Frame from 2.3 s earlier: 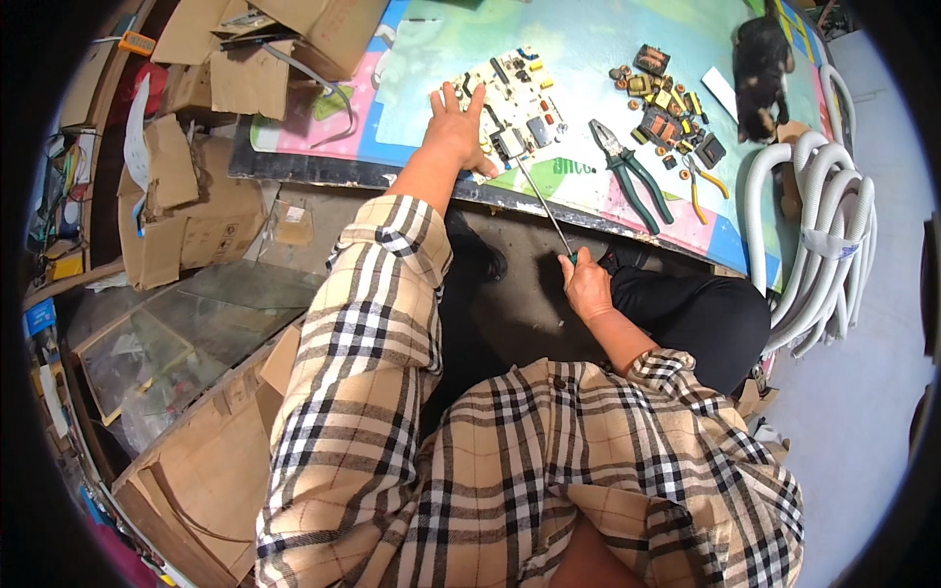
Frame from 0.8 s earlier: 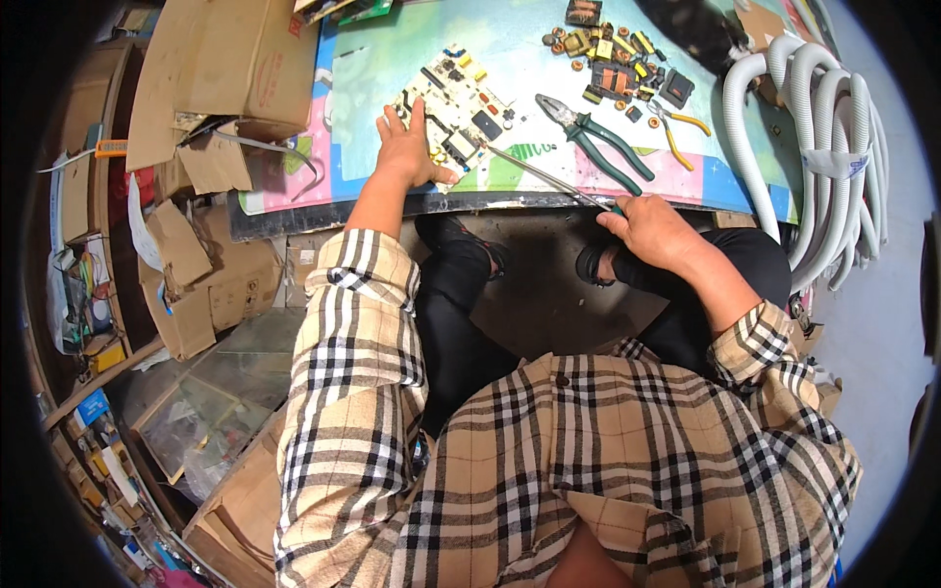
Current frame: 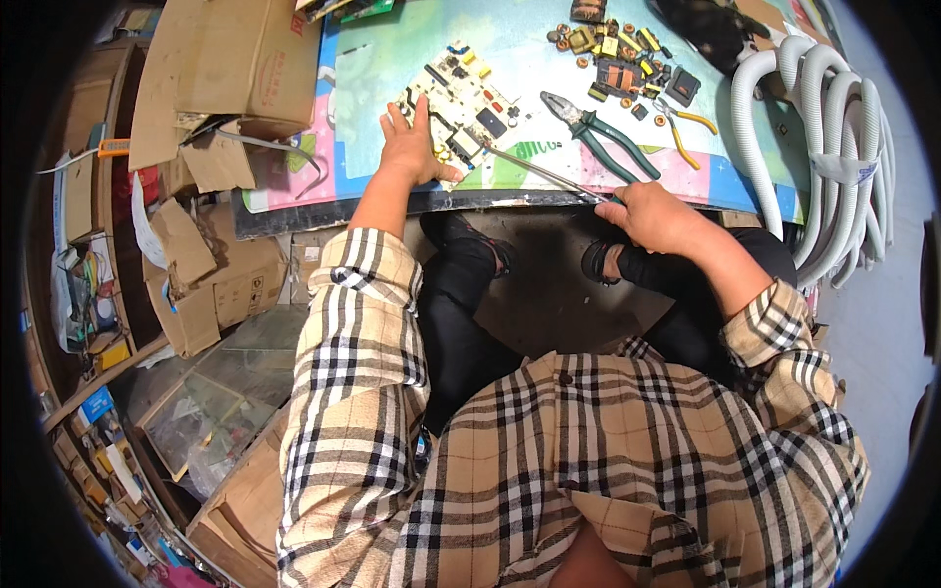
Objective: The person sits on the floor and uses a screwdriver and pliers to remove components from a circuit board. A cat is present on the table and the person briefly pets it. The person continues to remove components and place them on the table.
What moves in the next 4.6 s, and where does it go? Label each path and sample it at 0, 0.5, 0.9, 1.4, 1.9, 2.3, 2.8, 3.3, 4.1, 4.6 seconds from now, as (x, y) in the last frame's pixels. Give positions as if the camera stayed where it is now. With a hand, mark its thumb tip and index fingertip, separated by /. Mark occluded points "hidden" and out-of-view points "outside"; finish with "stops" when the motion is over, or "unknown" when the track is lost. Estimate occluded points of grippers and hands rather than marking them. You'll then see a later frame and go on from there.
long screwdriver with green handle: (566, 182) (575, 184) (571, 188) (557, 201) (565, 166) (553, 177) (565, 212) (560, 196) (540, 197) (549, 205)
right hand: (602, 204)/(629, 220) (600, 193)/(629, 220) (600, 213)/(622, 207) (573, 219)/(589, 234) (583, 188)/(614, 190) (564, 193)/(590, 220) (592, 232)/(603, 258) (570, 218)/(586, 235) (550, 218)/(565, 240) (546, 223)/(567, 245)

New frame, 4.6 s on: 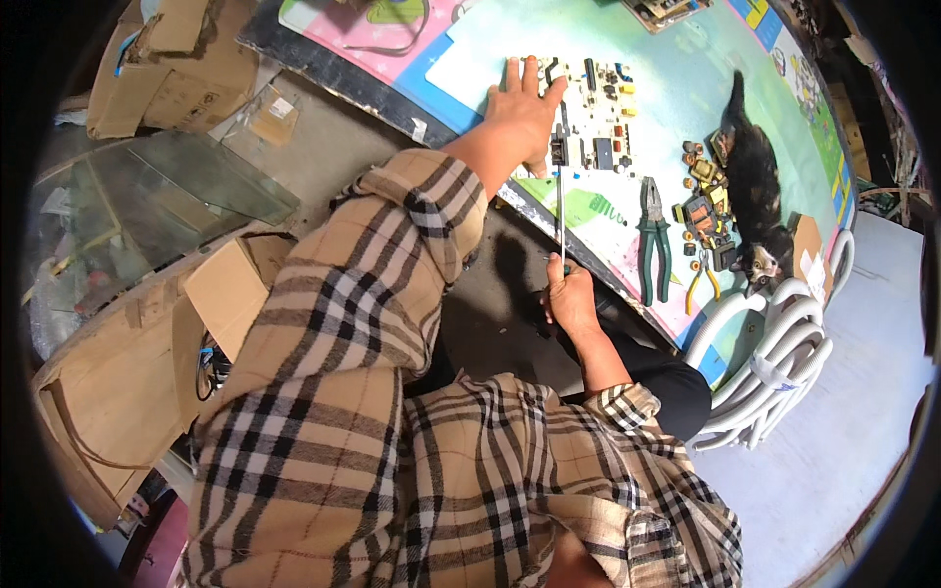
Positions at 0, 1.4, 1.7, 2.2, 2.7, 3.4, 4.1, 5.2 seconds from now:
long screwdriver with green handle: (562, 240) (575, 253) (555, 249) (560, 254) (570, 255) (595, 254) (575, 256) (556, 246)
cream circuit board: (584, 116) (574, 106) (571, 107) (570, 107) (566, 100) (574, 113) (564, 108) (541, 93)
left hand: (536, 169)/(561, 77) (550, 164)/(558, 103) (546, 159)/(543, 127) (552, 148)/(538, 121) (571, 151)/(550, 116) (553, 118)/(543, 123) (558, 156)/(545, 123) (515, 72)/(454, 87)
right hand: (550, 252)/(548, 279) (571, 290)/(571, 308) (551, 282)/(552, 300) (556, 283)/(549, 310) (568, 281)/(559, 312) (602, 273)/(596, 306) (575, 278)/(566, 305) (557, 274)/(543, 301)

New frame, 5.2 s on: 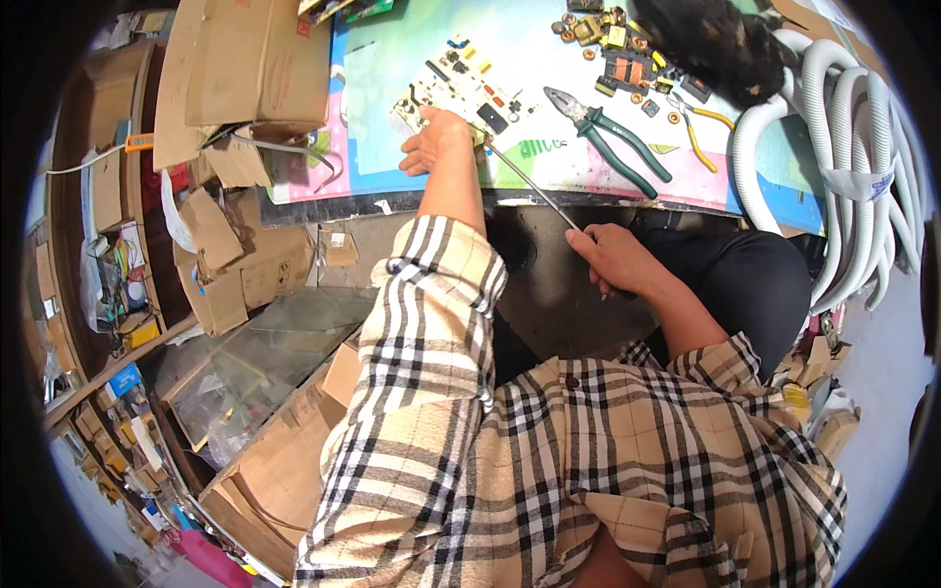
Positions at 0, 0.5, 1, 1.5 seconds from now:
left hand: (420, 109)/(401, 153) (415, 143)/(411, 158) (419, 144)/(408, 160) (425, 146)/(406, 159)
right hand: (569, 233)/(585, 261) (564, 239)/(578, 256) (557, 251)/(564, 274) (571, 233)/(593, 239)

